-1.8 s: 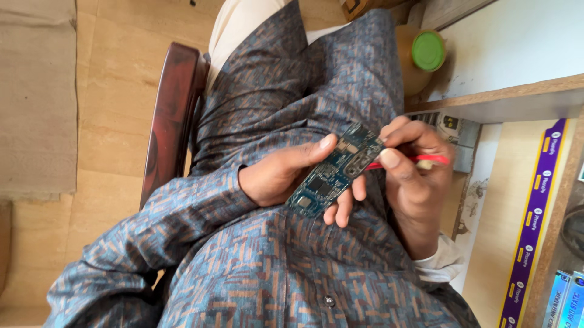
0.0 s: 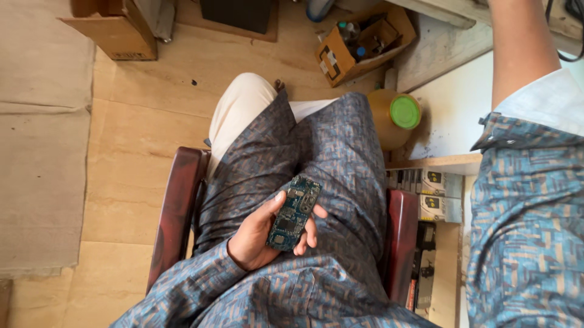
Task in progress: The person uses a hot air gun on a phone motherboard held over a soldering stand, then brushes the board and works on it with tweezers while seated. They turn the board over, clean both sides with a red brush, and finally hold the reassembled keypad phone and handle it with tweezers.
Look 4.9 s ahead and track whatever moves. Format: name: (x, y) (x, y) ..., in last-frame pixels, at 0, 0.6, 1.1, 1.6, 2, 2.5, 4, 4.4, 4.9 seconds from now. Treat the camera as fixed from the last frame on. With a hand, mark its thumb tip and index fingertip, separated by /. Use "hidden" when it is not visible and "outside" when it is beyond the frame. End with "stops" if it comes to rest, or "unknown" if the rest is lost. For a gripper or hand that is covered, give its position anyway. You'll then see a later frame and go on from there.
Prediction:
blue-green phone motherboard: (294, 214) (300, 201) (299, 168) (315, 145) (311, 141) (302, 134) (318, 158) (333, 138) (389, 155)
metal tweezers: hidden hidden hidden (345, 175) (338, 190) (337, 192) (407, 160) (443, 135) (488, 141)
left hand: (279, 188)/(319, 211) (285, 176)/(325, 201) (304, 164)/(324, 165) (341, 175)/(338, 157) (335, 164)/(329, 156) (332, 158)/(326, 149) (305, 129)/(334, 169) (311, 118)/(350, 137) (364, 137)/(412, 163)

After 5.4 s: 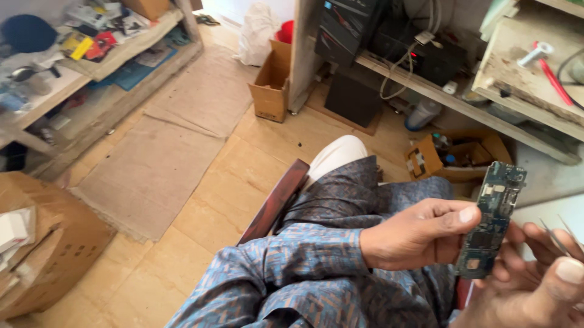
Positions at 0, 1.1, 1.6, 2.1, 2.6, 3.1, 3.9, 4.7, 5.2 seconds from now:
blue-green phone motherboard: (491, 220) (500, 210) (492, 217) (477, 239) (410, 277) (396, 280) (403, 281) (383, 301) (378, 305)
metal tweezers: (563, 248) hidden hidden (552, 259) (507, 297) (466, 287) (457, 283) outside outside
left hand: (466, 209)/(496, 239) (463, 209)/(489, 245) (461, 202)/(491, 257) (450, 214)/(467, 266) (402, 251)/(402, 291) (396, 259)/(389, 299) (391, 304)/(410, 257) outside/(394, 283) outside/(395, 287)
right hand: (565, 267)/(540, 243) (518, 229)/(484, 228) (527, 236)/(482, 238) (521, 251)/(487, 243) (501, 279)/(469, 264) (446, 275)/(456, 274) (441, 270)/(455, 269) outside/(469, 327) outside

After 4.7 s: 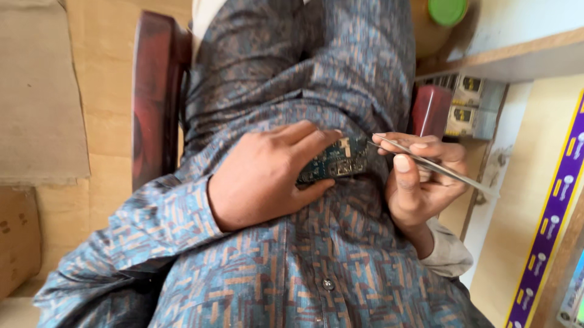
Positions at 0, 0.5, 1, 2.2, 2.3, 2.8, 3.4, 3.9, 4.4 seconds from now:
blue-green phone motherboard: (328, 159) (324, 166) (324, 166) (323, 169) (323, 169) (320, 167) (320, 165) (318, 165) (231, 117)
metal tweezers: (434, 167) (427, 211) (423, 214) (420, 210) (420, 210) (418, 207) (420, 208) (422, 206) (417, 142)
left hand: (329, 188)/(337, 136) (324, 194)/(338, 140) (326, 193)/(341, 142) (322, 193)/(338, 144) (323, 193)/(339, 144) (323, 192)/(338, 134) (321, 190)/(334, 142) (320, 189)/(334, 143) (244, 138)/(230, 91)
right hand: (403, 157)/(420, 146) (391, 194)/(408, 186) (386, 196)/(402, 187) (382, 192)/(396, 185) (382, 192)/(396, 186) (381, 187)/(394, 182) (379, 187)/(395, 180) (382, 185)/(396, 180) (374, 133)/(388, 125)

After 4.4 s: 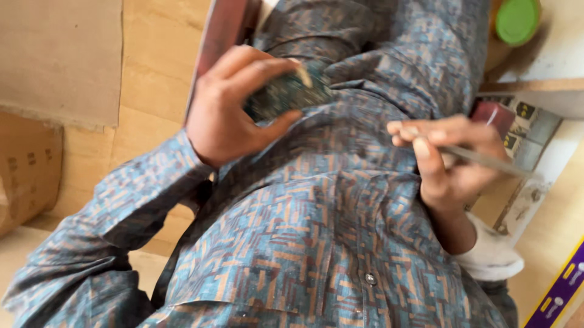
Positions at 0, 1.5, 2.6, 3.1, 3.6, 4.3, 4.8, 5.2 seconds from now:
blue-green phone motherboard: (285, 91) (259, 88) (258, 87) (255, 87) (253, 88) stops
metal tweezers: (470, 156) (352, 48) (348, 51) (345, 50) (346, 51) (342, 50) (343, 53) (342, 55)
left hand: (290, 115)/(291, 64) (283, 107)/(244, 62) (280, 107)/(244, 57) (278, 105)/(242, 55) (274, 105)/(240, 55) stops
right hand: (425, 138)/(442, 132) (311, 59)/(320, 52) (304, 60)/(315, 52) (302, 61)/(315, 53) (302, 62)/(315, 54) (298, 62)/(311, 54) stops

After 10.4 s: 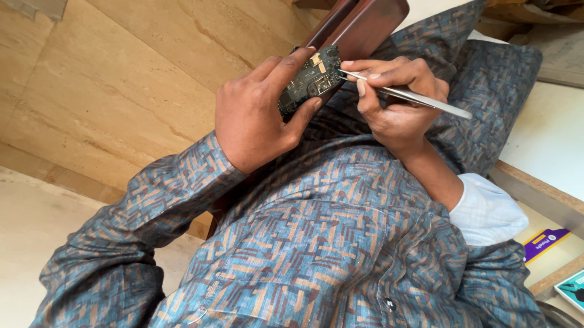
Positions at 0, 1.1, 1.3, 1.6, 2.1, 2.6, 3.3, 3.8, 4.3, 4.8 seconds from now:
blue-green phone motherboard: (309, 81) (310, 81) (310, 81) (310, 80) (312, 81) (312, 67) (348, 65) (401, 80) (450, 129) (430, 133)
metal tweezers: (405, 94) (405, 93) (408, 91) (407, 89) (409, 94) (414, 88) (417, 115) (497, 115) (492, 141) (456, 147)
left hand: (317, 102)/(311, 45) (316, 103)/(311, 45) (315, 103)/(311, 45) (316, 102)/(311, 45) (318, 103)/(312, 47) (317, 86)/(315, 32) (344, 89)/(361, 17) (388, 110)/(427, 37) (425, 143)/(494, 96) (410, 149)/(467, 104)
right hand: (357, 76)/(376, 77) (359, 75)/(377, 76) (360, 75)/(377, 75) (360, 75)/(377, 75) (365, 76)/(383, 75) (391, 83)/(408, 66) (395, 119)/(407, 108) (470, 122)/(449, 111) (464, 142)/(460, 135) (447, 141)/(427, 150)

